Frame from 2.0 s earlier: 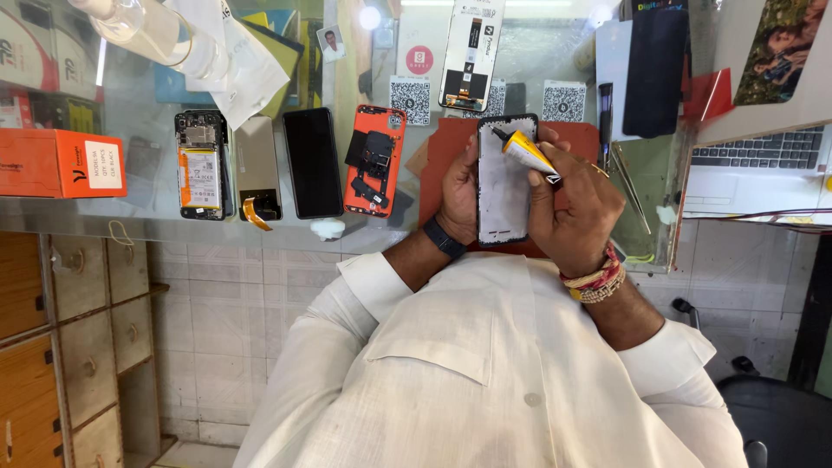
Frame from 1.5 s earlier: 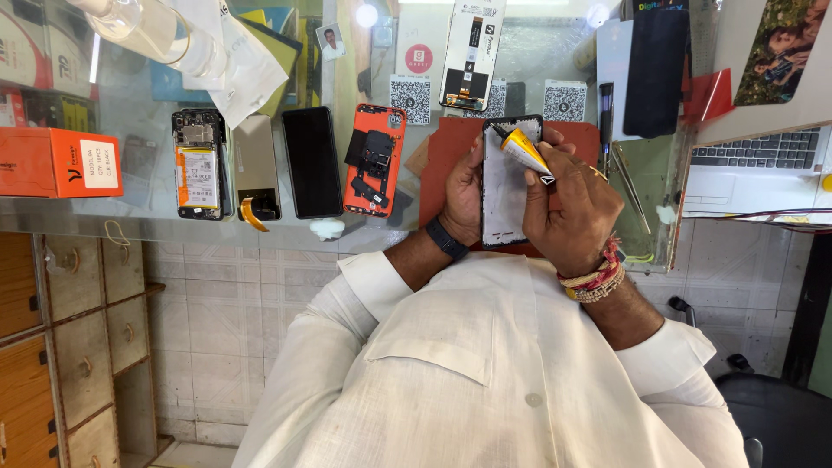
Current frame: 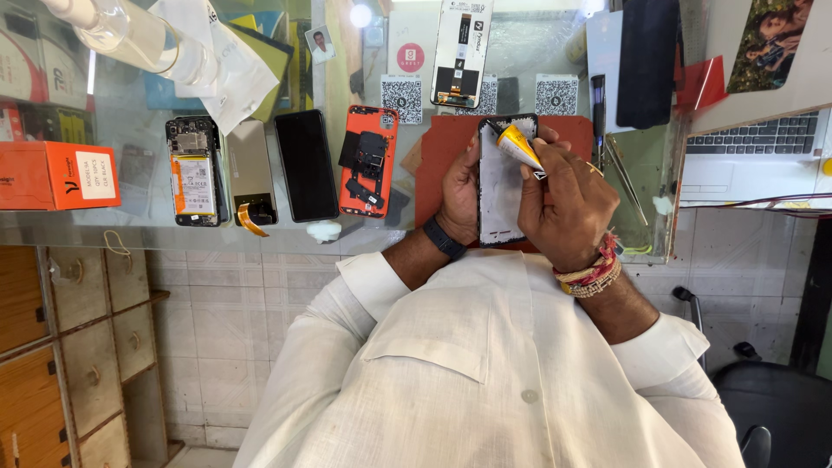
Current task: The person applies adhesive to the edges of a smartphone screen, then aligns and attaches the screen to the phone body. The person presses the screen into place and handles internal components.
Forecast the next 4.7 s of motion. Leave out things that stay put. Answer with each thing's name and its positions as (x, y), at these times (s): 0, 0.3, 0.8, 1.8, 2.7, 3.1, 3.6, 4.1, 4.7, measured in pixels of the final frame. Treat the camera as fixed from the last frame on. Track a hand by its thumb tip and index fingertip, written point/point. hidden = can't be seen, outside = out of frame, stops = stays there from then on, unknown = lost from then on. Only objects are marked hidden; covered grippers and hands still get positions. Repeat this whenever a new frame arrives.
left hand: (472, 131)/(538, 131) (474, 133)/(538, 132) (477, 138)/(529, 127) (479, 141)/(519, 129) (472, 131)/(541, 136) (474, 132)/(535, 136) (480, 131)/(548, 142) stops

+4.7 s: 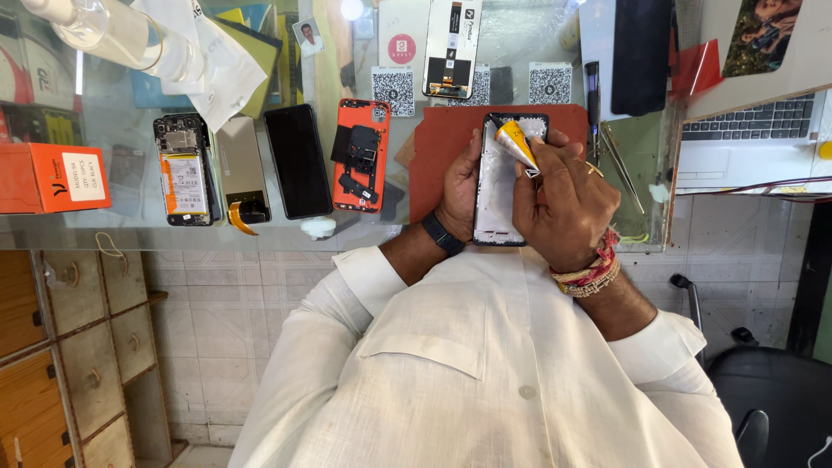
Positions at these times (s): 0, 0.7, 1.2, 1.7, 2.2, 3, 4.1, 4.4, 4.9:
yellow glue tube: (516, 144) (509, 148) (510, 150) (514, 147) (511, 152) (508, 152) (499, 162) (498, 165) (494, 172)
left hand: (472, 125)/(539, 136) (472, 125)/(546, 140) (471, 125)/(543, 137) (478, 127)/(534, 135) (477, 126)/(539, 137) (474, 126)/(542, 139) (466, 119)/(547, 129) (466, 118)/(549, 132) (462, 116)/(536, 117)
right hand: (527, 161)/(536, 139) (518, 164)/(528, 143) (520, 166)/(529, 145) (525, 164)/(535, 143) (521, 166)/(531, 147) (517, 169)/(527, 148) (511, 178)/(517, 158) (509, 181)/(517, 164) (508, 187)/(514, 168)

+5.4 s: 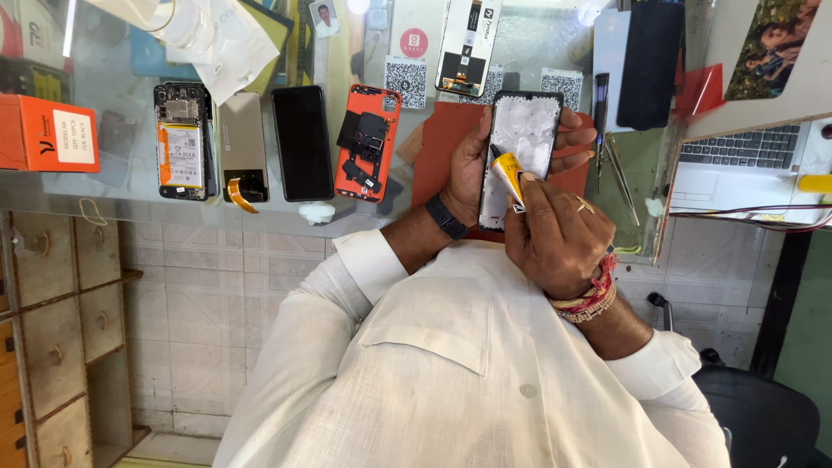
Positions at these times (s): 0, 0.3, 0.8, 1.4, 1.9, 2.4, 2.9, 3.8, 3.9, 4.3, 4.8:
black-edged phone frame with silver plate: (519, 161) (519, 158) (522, 150) (524, 142) (524, 134) (524, 128) (521, 121) (531, 127) (535, 132) (549, 160) (544, 165)
yellow glue tube: (510, 175) (506, 181) (506, 190) (503, 204) (501, 212) (501, 218) (501, 224) (500, 232) (500, 233) (503, 236) (506, 237)
left hand: (480, 103)/(565, 113) (479, 99)/(565, 108) (481, 93)/(564, 97) (480, 84)/(565, 85) (481, 75)/(567, 74) (481, 70)/(565, 71) (478, 65)/(562, 66) (506, 66)/(584, 74) (517, 69)/(593, 86) (560, 97)/(618, 140) (558, 106)/(609, 139)
right hand: (523, 195)/(529, 173) (520, 198)/(526, 179) (514, 205)/(523, 189) (517, 218)/(522, 204) (516, 223)/(521, 210) (516, 230)/(519, 217) (514, 236)/(516, 224) (520, 242)/(515, 228) stops

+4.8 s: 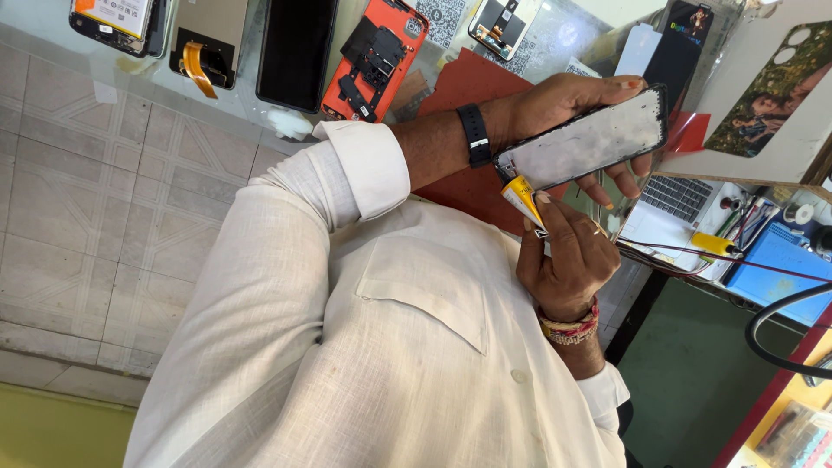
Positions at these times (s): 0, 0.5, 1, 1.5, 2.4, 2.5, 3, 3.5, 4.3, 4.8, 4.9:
black-edged phone frame with silver plate: (581, 140) (582, 138) (584, 133) (585, 128) (583, 122) (582, 123) (580, 118) (589, 106) (594, 134) stops
yellow glue tube: (523, 200) (524, 204) (528, 206) (530, 208) (533, 208) (534, 209) (538, 203) (665, 136) (640, 127) stops
left hand: (627, 82)/(653, 134) (629, 78)/(651, 121) (626, 69)/(659, 117) (626, 64)/(656, 122) (628, 64)/(645, 101) (632, 66)/(641, 102) (624, 65)/(639, 88) (583, 39)/(621, 42) (572, 81)/(622, 58) (575, 77)/(619, 67) (574, 80)/(617, 67)
right hand: (533, 213)/(544, 195) (536, 216)/(546, 199) (539, 218)/(549, 203) (540, 221)/(552, 206) (547, 222)/(552, 206) (547, 222)/(553, 206) (555, 219)/(558, 202) (650, 150)/(685, 139) (630, 143)/(669, 133) stops

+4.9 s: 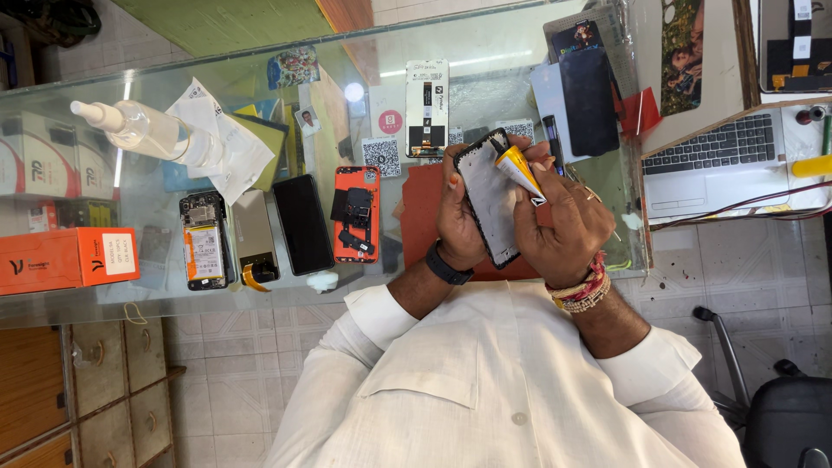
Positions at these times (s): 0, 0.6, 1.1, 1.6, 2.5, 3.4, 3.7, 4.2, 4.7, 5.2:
black-edged phone frame with silver plate: (495, 198) (497, 197) (498, 197) (498, 196) (498, 196) (494, 192) (492, 191) (488, 188) (482, 187) (479, 185)
yellow glue tube: (519, 173) (528, 169) (528, 168) (530, 165) (526, 166) (521, 170) (518, 174) (516, 180) (514, 185) (514, 191)
left hand: (449, 176)/(481, 143) (452, 176)/(484, 141) (453, 176)/(487, 139) (456, 177)/(489, 141) (466, 184)/(484, 155) (469, 186)/(483, 149) (466, 188)/(478, 144) (459, 187)/(471, 142) (455, 186)/(465, 140) (453, 187)/(462, 140)
right hand: (527, 187)/(539, 167) (534, 184)/(550, 165) (535, 183)/(550, 165) (537, 178)/(551, 162) (531, 179)/(547, 160) (525, 185)/(540, 168) (523, 188)/(536, 172) (522, 195)/(534, 177) (521, 198)/(532, 183) (522, 205)/(531, 188)

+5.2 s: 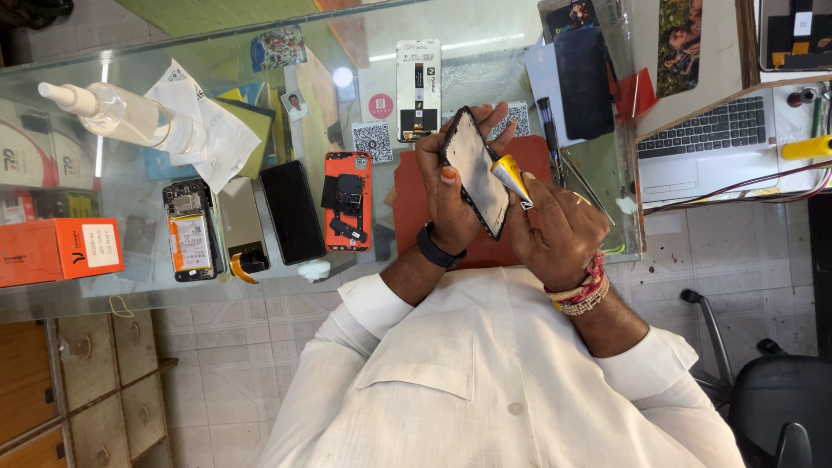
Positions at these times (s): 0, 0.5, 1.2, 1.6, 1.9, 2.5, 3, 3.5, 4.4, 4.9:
black-edged phone frame with silver plate: (474, 172) (470, 170) (466, 167) (464, 165) (458, 162) (464, 163) (463, 157) (467, 160) (471, 165) (436, 163)
yellow glue tube: (511, 177) (510, 184) (511, 190) (512, 191) (510, 194) (518, 197) (517, 198) (519, 199) (522, 203) (527, 206)
left hand: (448, 174)/(456, 124) (443, 173)/(452, 132) (439, 172)/(445, 128) (438, 173)/(443, 126) (428, 179)/(425, 125) (434, 171)/(424, 123) (434, 171)/(435, 121) (443, 177)/(440, 133) (450, 189)/(447, 148) (383, 150)/(412, 98)
right hand: (519, 191)/(528, 174) (519, 195)/(528, 178) (520, 200)/(529, 184) (520, 204)/(529, 189) (516, 209)/(527, 190) (525, 219)/(538, 195) (527, 212)/(533, 194) (529, 214)/(536, 197) (532, 218)/(538, 199) (530, 226)/(541, 204)

